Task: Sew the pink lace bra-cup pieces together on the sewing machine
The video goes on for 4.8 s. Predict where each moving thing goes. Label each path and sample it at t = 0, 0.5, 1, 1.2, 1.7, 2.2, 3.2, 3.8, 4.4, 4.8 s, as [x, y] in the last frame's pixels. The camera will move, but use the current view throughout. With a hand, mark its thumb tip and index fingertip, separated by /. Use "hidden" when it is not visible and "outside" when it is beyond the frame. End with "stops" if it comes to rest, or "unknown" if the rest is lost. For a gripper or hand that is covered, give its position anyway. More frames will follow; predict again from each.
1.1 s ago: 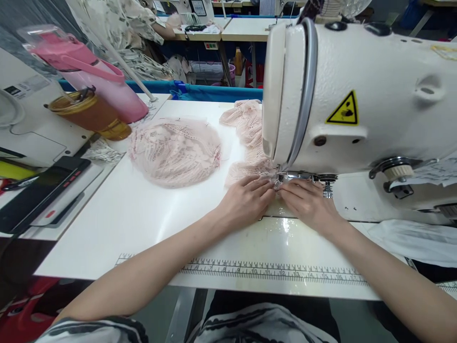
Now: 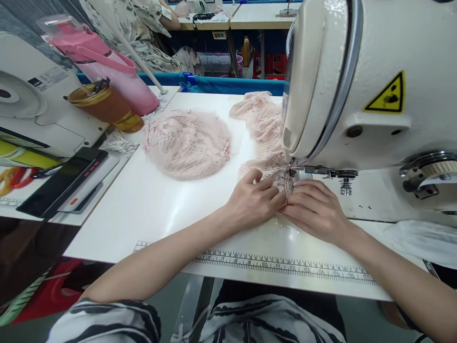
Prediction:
pink lace bra-cup piece: [270, 177] [266, 174] [270, 175] [270, 175] [269, 174] [269, 171] [265, 168] [264, 166] stops
left hand: [281, 194]/[271, 203] [278, 210]/[291, 184] [270, 203]/[289, 181] [272, 203]/[289, 180] [281, 207]/[288, 178] [284, 204]/[288, 179] [281, 197]/[286, 189] [276, 192]/[281, 181] [279, 194]/[286, 180] [279, 195]/[290, 181]
right hand: [287, 209]/[283, 215] [287, 208]/[284, 213] [282, 209]/[280, 213] [285, 206]/[282, 212] [295, 202]/[293, 211] [301, 198]/[296, 205] [299, 199]/[290, 204] [297, 195]/[287, 199] [305, 188]/[294, 189] [303, 182]/[296, 183]

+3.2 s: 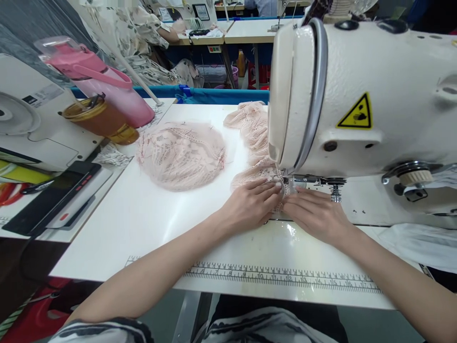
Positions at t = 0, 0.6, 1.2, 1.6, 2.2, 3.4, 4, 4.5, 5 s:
pink lace bra-cup piece: [181, 156] [181, 156] [181, 156] [181, 156] [181, 156] [181, 156] [181, 156] [174, 150] [90, 142]
left hand: [276, 205]/[281, 197] [271, 200]/[276, 189] [274, 201]/[281, 187] [274, 203]/[285, 189] [275, 200]/[282, 186] [278, 199]/[283, 184] [280, 202]/[283, 183] [207, 161]/[210, 165] outside/[45, 126]
right hand: [294, 207]/[285, 212] [292, 202]/[282, 206] [299, 195]/[288, 196] [297, 189]/[291, 190] [291, 198]/[288, 195] [288, 200]/[282, 188] [294, 190]/[295, 189] [294, 194]/[296, 193] [296, 193]/[295, 194]

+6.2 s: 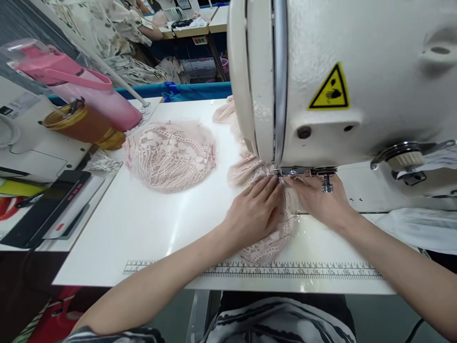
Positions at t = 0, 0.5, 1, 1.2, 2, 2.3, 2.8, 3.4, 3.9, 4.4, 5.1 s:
pink lace bra-cup piece: [273, 224] [270, 221] [270, 221] [270, 221] [261, 210] [265, 204] [259, 190] [254, 187] [255, 185] [255, 186] [252, 183]
left hand: [281, 208]/[284, 186] [278, 205]/[284, 185] [278, 204]/[284, 184] [278, 203]/[284, 183] [259, 262]/[262, 255] [247, 222]/[251, 217] [274, 208]/[272, 216] [271, 212]/[279, 197] [269, 209]/[279, 191] [273, 214]/[281, 192] [264, 205]/[277, 193]
right hand: [298, 181]/[287, 182] [296, 184]/[284, 179] [296, 184]/[285, 176] [298, 181]/[286, 176] [302, 197]/[293, 207] [293, 212]/[289, 208] [290, 210]/[280, 209] [288, 209]/[282, 212] [287, 207]/[279, 211] [289, 203]/[282, 203] [286, 206]/[277, 207]

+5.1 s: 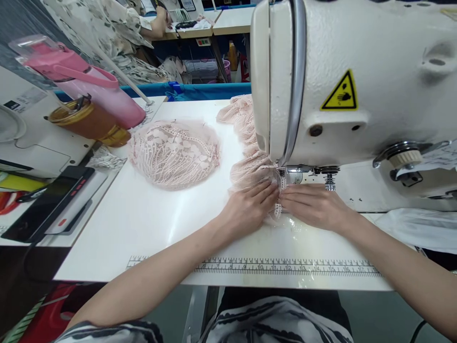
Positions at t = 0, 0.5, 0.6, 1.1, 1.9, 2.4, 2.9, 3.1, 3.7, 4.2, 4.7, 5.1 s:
pink lace bra-cup piece: [257, 180] [255, 176] [255, 176] [255, 175] [256, 174] [254, 172] [253, 169] stops
left hand: [267, 203]/[280, 192] [260, 200]/[277, 185] [260, 201]/[277, 185] [272, 205]/[278, 184] [275, 201]/[281, 182] [270, 201]/[282, 188] [267, 200]/[278, 184] [265, 201]/[278, 184] [273, 201]/[278, 182] [277, 201]/[280, 182] [278, 202]/[281, 181] [271, 201]/[282, 186]
right hand: [288, 204]/[280, 205] [286, 201]/[276, 202] [287, 200]/[276, 202] [288, 195]/[278, 197] [294, 185]/[287, 185] [297, 188]/[284, 189] [287, 195]/[280, 198] [284, 197]/[279, 200] [287, 194]/[281, 197] [293, 188]/[283, 192] [297, 183]/[289, 182] [300, 184]/[287, 184]

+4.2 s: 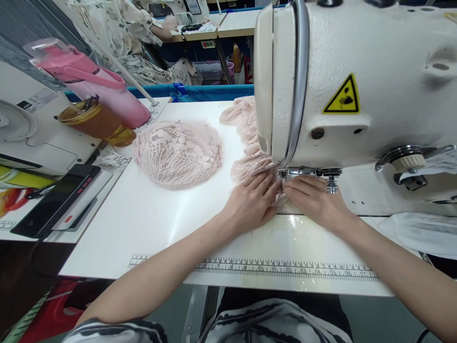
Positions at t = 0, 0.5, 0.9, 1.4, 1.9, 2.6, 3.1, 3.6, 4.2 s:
left hand: [279, 202]/[282, 183] [279, 204]/[283, 182] [272, 202]/[284, 188] [270, 199]/[280, 184] [275, 202]/[286, 186] [275, 202]/[284, 185] [278, 199]/[285, 183] [278, 199]/[284, 183] [274, 198]/[285, 187]
right hand: [295, 190]/[285, 194] [298, 185]/[291, 184] [302, 185]/[289, 186] [286, 195]/[279, 196] [288, 196]/[282, 201] [287, 198]/[282, 201] [295, 192]/[285, 198] [297, 188]/[289, 188] [290, 194]/[286, 191]

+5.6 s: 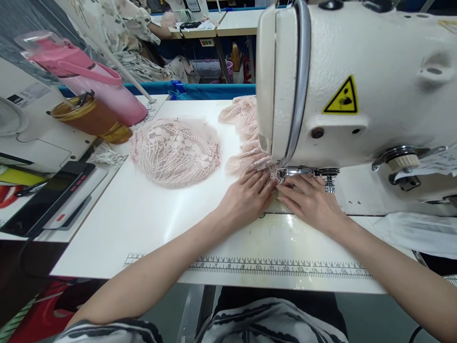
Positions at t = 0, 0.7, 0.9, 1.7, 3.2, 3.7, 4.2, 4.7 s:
pink lace bra-cup piece: [250, 162] [250, 162] [250, 162] [263, 154] [263, 162] stops
pink lace bra-cup piece: [176, 152] [176, 152] [176, 152] [176, 152] [270, 230] [266, 216] stops
chain of pink lace cups: [241, 114] [241, 114] [241, 114] [250, 109] [238, 132] stops
left hand: [273, 195]/[276, 181] [276, 192]/[277, 177] [275, 190]/[275, 176] [243, 153]/[251, 143] [279, 206]/[285, 188] [276, 199]/[285, 183] stops
right hand: [282, 196]/[280, 189] [285, 192]/[282, 184] [286, 190]/[284, 183] [295, 185]/[296, 178] [301, 188]/[288, 193] [302, 188]/[286, 188] stops

